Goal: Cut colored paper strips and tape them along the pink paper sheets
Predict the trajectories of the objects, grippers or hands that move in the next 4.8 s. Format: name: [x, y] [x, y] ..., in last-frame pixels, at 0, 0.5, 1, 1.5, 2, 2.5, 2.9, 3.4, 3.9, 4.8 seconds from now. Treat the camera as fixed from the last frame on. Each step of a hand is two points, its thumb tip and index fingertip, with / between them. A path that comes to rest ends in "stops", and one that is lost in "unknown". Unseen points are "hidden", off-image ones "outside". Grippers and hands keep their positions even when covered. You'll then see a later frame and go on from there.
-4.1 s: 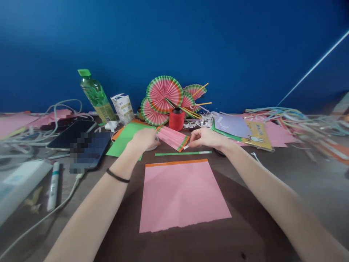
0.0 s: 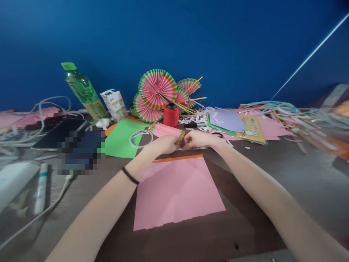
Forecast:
white tape roll: [141, 139] [141, 139] [141, 139] [143, 140] [144, 142] [147, 134] [156, 131] [159, 131] [162, 130] [161, 128]
left hand: [178, 147]/[177, 150] [178, 147]/[176, 149] [176, 148]/[172, 149] [155, 141]/[151, 138] [150, 147]/[143, 146] [149, 141]/[149, 142] [160, 134]/[162, 134] [165, 137]/[169, 129] [165, 134]/[168, 136] [165, 130]/[166, 133]
right hand: [183, 150]/[190, 148] [184, 150]/[190, 147] [184, 150]/[190, 147] [184, 152]/[191, 147] [188, 150]/[189, 149] [187, 151]/[186, 150] [179, 134]/[175, 135] [174, 138]/[164, 127] [172, 132]/[174, 129] [175, 130]/[177, 131]

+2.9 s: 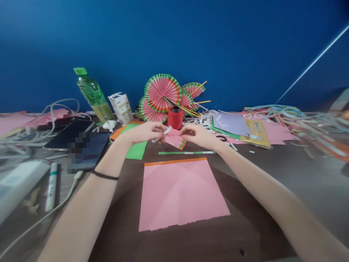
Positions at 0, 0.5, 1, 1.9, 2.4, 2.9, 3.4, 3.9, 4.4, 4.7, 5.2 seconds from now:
white tape roll: [162, 133] [165, 133] [167, 133] [167, 130] [158, 132] [146, 136] [142, 136] stops
narrow green paper strip: [186, 153] [186, 153] [186, 153] [186, 153] [186, 153] [186, 153] [186, 153] [170, 153] [173, 150] [171, 149] [169, 151]
short piece of white tape: hidden hidden hidden hidden [175, 131] [172, 149] [174, 152] [174, 150] [169, 146] [169, 146] [167, 148]
left hand: [166, 136]/[167, 136] [170, 139]/[174, 131] [170, 136]/[173, 138] [170, 132]/[171, 136] [159, 133]/[158, 137] [156, 146]/[155, 145] [161, 155]/[162, 153] [161, 154]/[164, 152] [167, 153]/[170, 152] [168, 153]/[170, 152] [168, 151]/[172, 149]
right hand: [184, 137]/[180, 137] [179, 140]/[169, 129] [177, 134]/[179, 131] [180, 133]/[182, 133] [178, 132]/[182, 132] [176, 153]/[175, 147] [180, 154]/[177, 150] [179, 152]/[177, 148] [171, 146]/[176, 144] [171, 146]/[177, 144] [169, 148]/[176, 145]

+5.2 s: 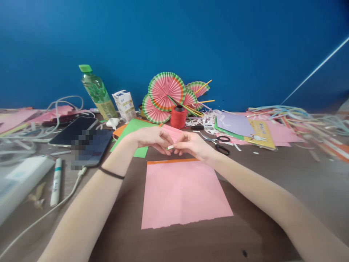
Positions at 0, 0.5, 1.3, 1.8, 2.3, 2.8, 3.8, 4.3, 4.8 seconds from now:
narrow green paper strip: [173, 150] [173, 149] [172, 149] [172, 149] [172, 149] [172, 149] [177, 146] [176, 149] [186, 154]
left hand: [171, 150]/[175, 148] [171, 149]/[174, 147] [171, 149]/[175, 149] [171, 150]/[175, 149] [172, 149]/[175, 149] [172, 149]/[174, 148] [165, 151]/[169, 152] [173, 150]/[172, 153] [165, 150]/[164, 153]
right hand: [172, 147]/[179, 144] [172, 146]/[180, 144] [172, 146]/[179, 144] [172, 146]/[179, 145] [172, 147]/[178, 145] [171, 147]/[179, 145] [181, 143]/[175, 141] [180, 149]/[179, 151] [187, 154]/[184, 154]

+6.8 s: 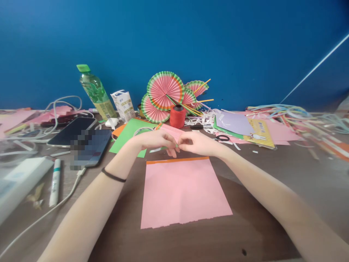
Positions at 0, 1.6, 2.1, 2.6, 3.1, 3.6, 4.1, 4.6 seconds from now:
white tape roll: [144, 134] [144, 134] [145, 137] [153, 134] [163, 130] [163, 131] [166, 132] [172, 133]
left hand: [176, 148]/[178, 153] [169, 153]/[170, 159] [158, 142]/[159, 144] unknown
right hand: [182, 147]/[180, 150] [185, 151]/[184, 155] [186, 153]/[189, 156] [186, 156]/[188, 151] [180, 136]/[171, 128] [178, 141]/[169, 133] [180, 138]/[171, 130] [181, 134]/[179, 136]

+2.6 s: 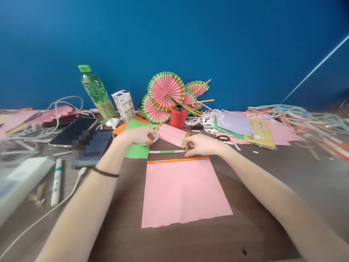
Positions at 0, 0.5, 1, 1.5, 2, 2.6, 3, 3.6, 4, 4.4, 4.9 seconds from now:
white tape roll: [153, 134] [163, 130] [164, 131] [166, 132] [172, 132] [159, 132] [152, 135] [146, 133] stops
narrow green paper strip: [174, 151] [174, 151] [174, 151] [174, 151] [174, 151] [174, 151] [172, 152] [173, 146] [178, 146] [175, 140] [174, 140]
pleated pink paper with striped edges: [173, 135] [173, 135] [173, 135] [173, 135] [173, 135] [173, 135] [176, 136] [180, 141] stops
right hand: [186, 156]/[188, 151] [181, 136]/[171, 128] [178, 141]/[170, 133] [180, 138]/[172, 130] [181, 134]/[180, 136] [177, 137]/[179, 138] [177, 152]/[174, 149] [180, 148]/[177, 142] [177, 137]/[179, 137] [175, 140]/[176, 140] [175, 140]/[176, 141]

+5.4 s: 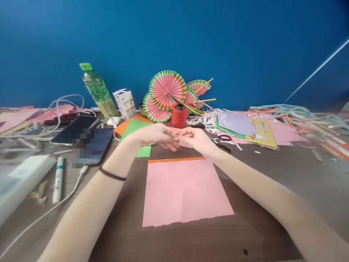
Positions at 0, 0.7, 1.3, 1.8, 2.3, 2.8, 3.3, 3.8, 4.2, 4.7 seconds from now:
left hand: [176, 143]/[180, 144] [176, 139]/[176, 143] [174, 138]/[173, 140] [173, 143]/[176, 145] [175, 143]/[175, 145] [172, 141]/[171, 144] [177, 144]/[178, 148] stops
right hand: [177, 138]/[178, 139] [183, 133]/[176, 136] [188, 131]/[178, 126] [180, 141]/[179, 143] [179, 142]/[178, 144] [182, 141]/[178, 142] [180, 141]/[179, 143] [182, 140]/[180, 143] stops

